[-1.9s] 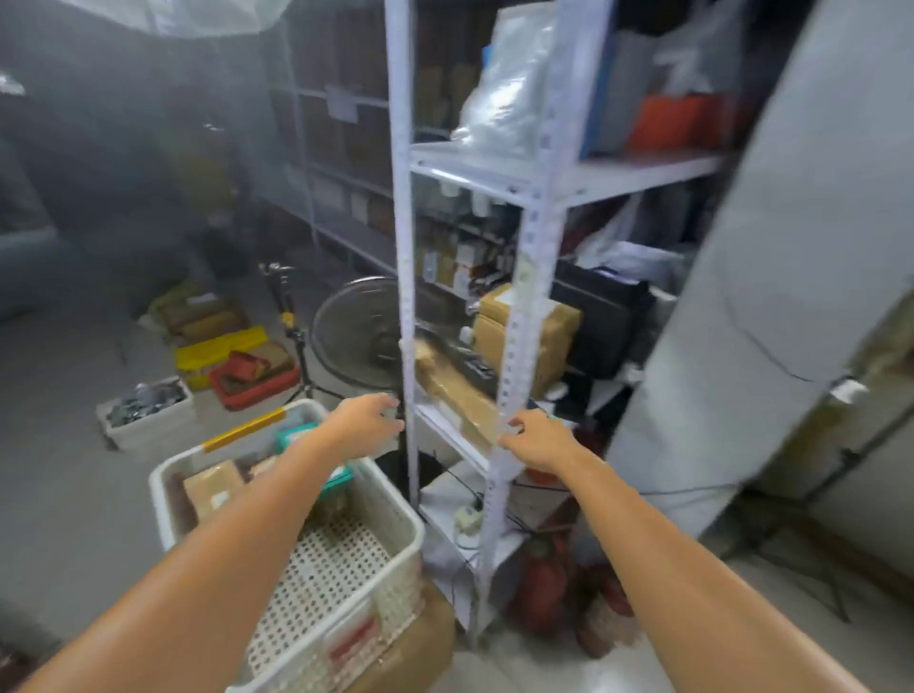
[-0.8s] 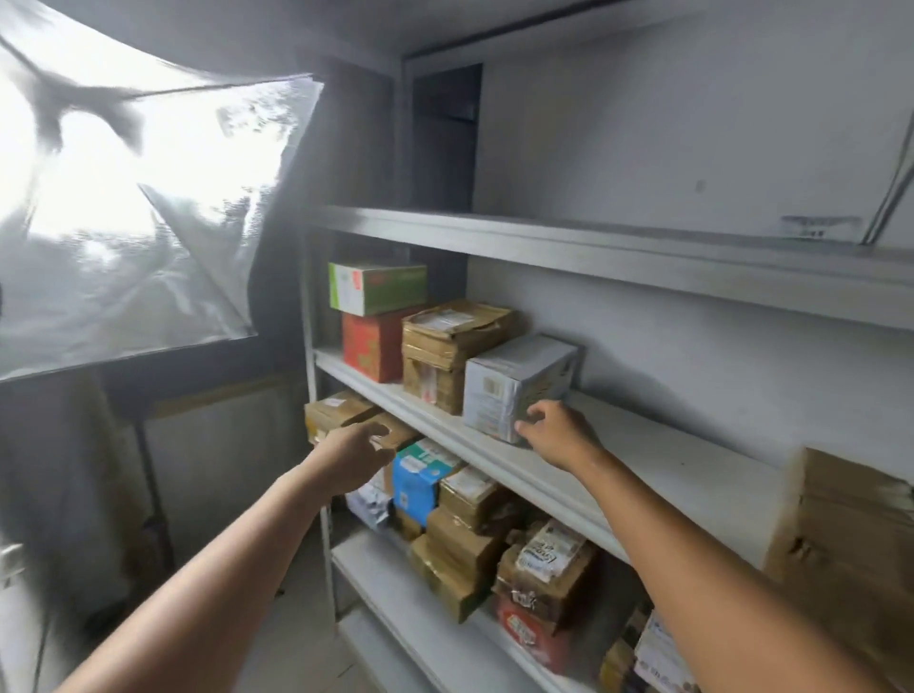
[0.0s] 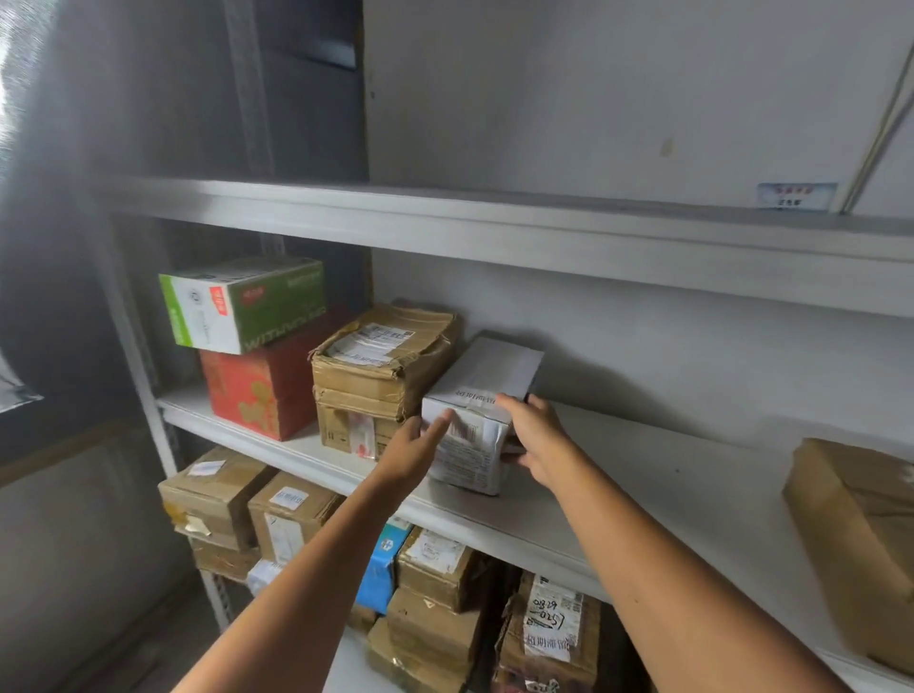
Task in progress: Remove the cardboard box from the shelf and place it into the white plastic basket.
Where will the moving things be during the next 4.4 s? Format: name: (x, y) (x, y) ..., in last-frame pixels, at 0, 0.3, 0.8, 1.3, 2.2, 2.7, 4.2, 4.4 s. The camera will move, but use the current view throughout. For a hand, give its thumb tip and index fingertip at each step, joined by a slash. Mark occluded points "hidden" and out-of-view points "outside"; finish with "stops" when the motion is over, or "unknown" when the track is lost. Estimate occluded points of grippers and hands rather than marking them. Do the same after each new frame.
white-grey taped box: (481, 410) (492, 410) (562, 465) outside hidden hidden hidden hidden
left hand: (451, 413)/(445, 435) (448, 400)/(466, 412) (537, 480)/(545, 478) outside unknown
right hand: (492, 395)/(494, 399) (509, 407)/(508, 407) (609, 487)/(600, 467) outside unknown

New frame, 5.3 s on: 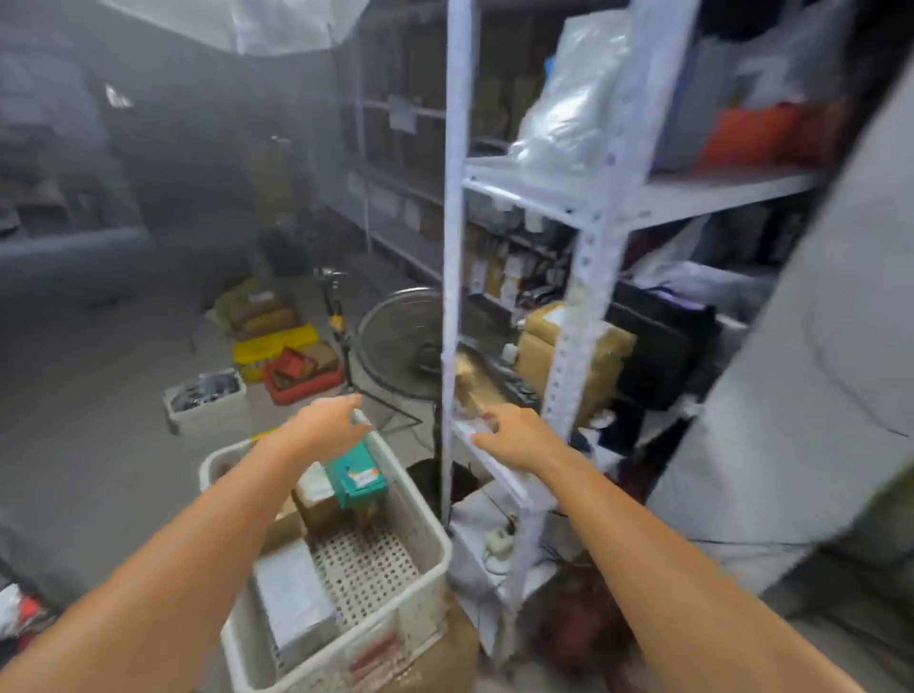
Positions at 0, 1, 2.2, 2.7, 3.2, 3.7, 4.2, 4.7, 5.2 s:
flat brown box with yellow tape: hidden hidden hidden hidden outside outside outside outside (323, 537)
left hand: (371, 422)/(366, 406) outside unknown

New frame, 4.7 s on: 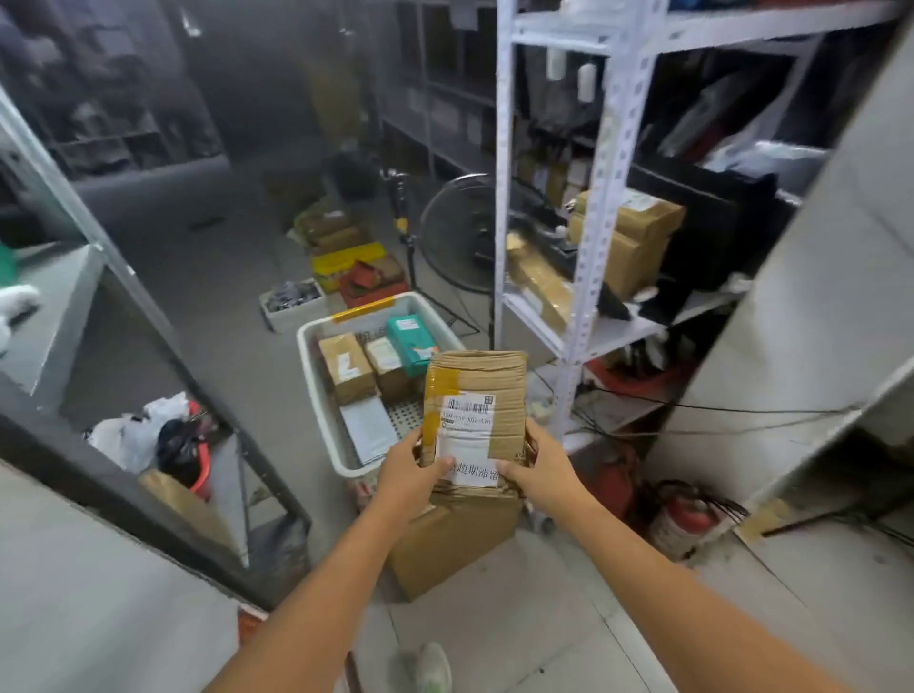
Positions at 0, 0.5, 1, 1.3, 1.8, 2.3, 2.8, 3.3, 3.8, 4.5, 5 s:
flat brown box with yellow tape: (476, 421) (383, 359) (408, 388) (418, 402) (406, 407) (406, 405) (407, 419) (407, 419) hidden hidden hidden
left hand: (454, 459)/(446, 425) (380, 386)/(369, 370) (409, 407)/(396, 397) (418, 418)/(402, 412) (405, 420)/(389, 412) (401, 411)/(395, 411) (381, 319)/(378, 315) (471, 270)/(471, 260) outside outside unknown
right hand: (500, 470)/(497, 422) (405, 379)/(399, 352) (429, 396)/(421, 380) (438, 406)/(430, 393) (422, 414)/(417, 398) (425, 402)/(424, 399) (432, 321)/(443, 316) (573, 280)/(583, 272) outside unknown

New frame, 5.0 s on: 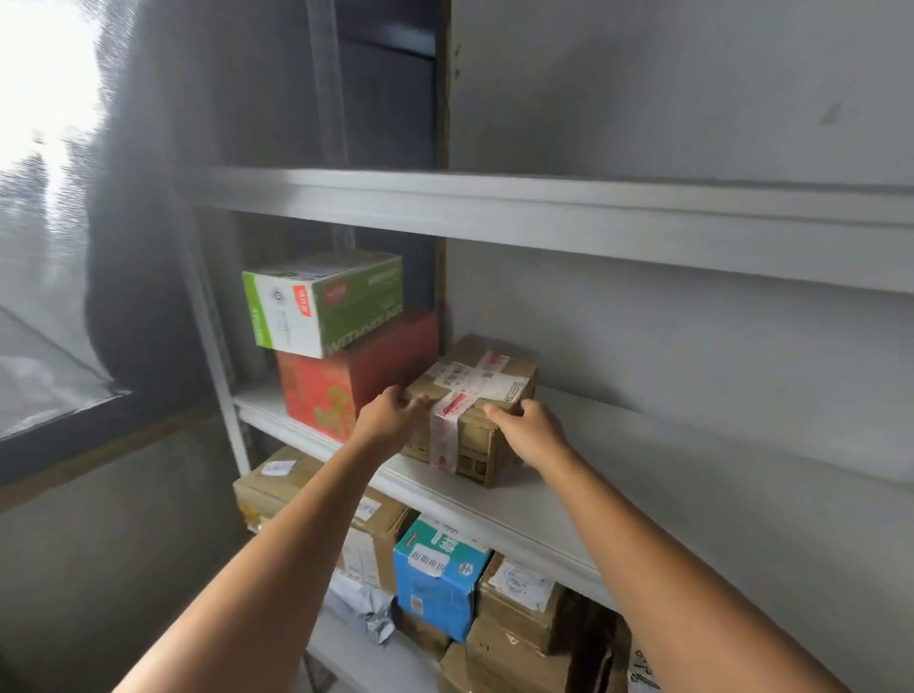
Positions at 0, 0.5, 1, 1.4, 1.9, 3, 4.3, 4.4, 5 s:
brown box with red-and-white tape: (468, 406) (475, 401) (620, 425) (666, 430) (620, 416) (910, 471) outside outside hidden
left hand: (422, 394)/(402, 388) (440, 429)/(433, 424) (571, 504)/(562, 423) (621, 516)/(593, 429) (573, 461)/(552, 453) (846, 509)/(832, 437) (769, 499)/(717, 453) (630, 482)/(592, 449) (242, 351)/(231, 332)
right hand: (486, 406)/(499, 410) (508, 444)/(522, 402) (661, 499)/(682, 435) (724, 502)/(739, 431) (656, 506)/(705, 418) outside outside (900, 476)/(886, 431) (368, 354)/(388, 342)

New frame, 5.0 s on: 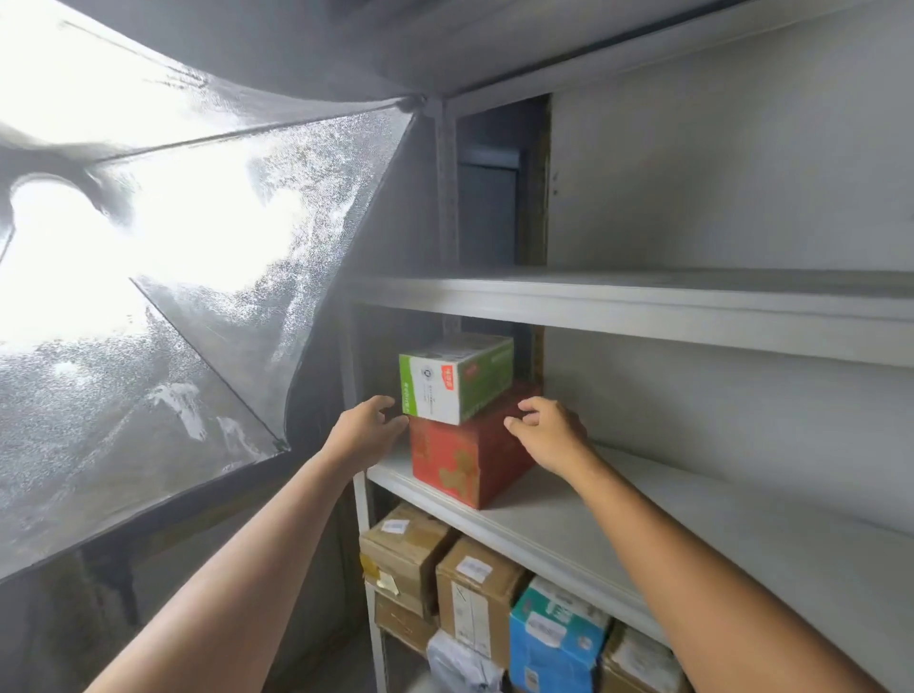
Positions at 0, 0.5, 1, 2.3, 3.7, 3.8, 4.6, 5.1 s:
green and white box: (457, 376) (452, 375) (444, 389) hidden hidden hidden hidden hidden
left hand: (406, 415)/(391, 399) (409, 347)/(411, 360) (413, 382)/(416, 378) unknown
right hand: (504, 420)/(515, 409) (462, 345)/(483, 350) (468, 377)/(469, 359) unknown

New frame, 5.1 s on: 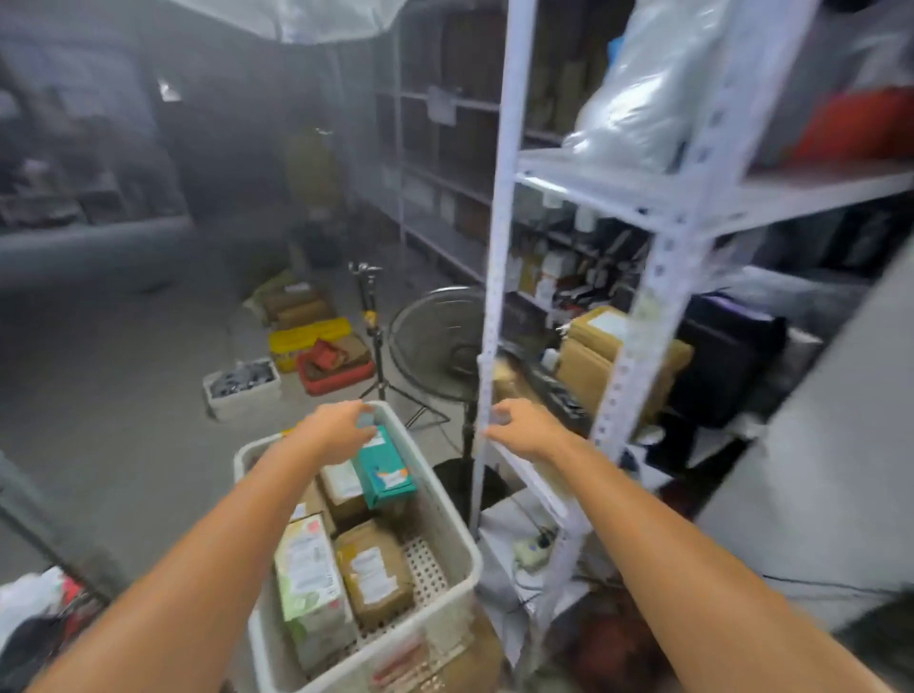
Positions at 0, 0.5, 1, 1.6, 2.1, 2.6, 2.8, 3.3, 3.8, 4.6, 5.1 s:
left hand: (377, 428)/(371, 409) (830, 464)/(809, 437) outside unknown
right hand: (480, 428)/(495, 409) outside unknown

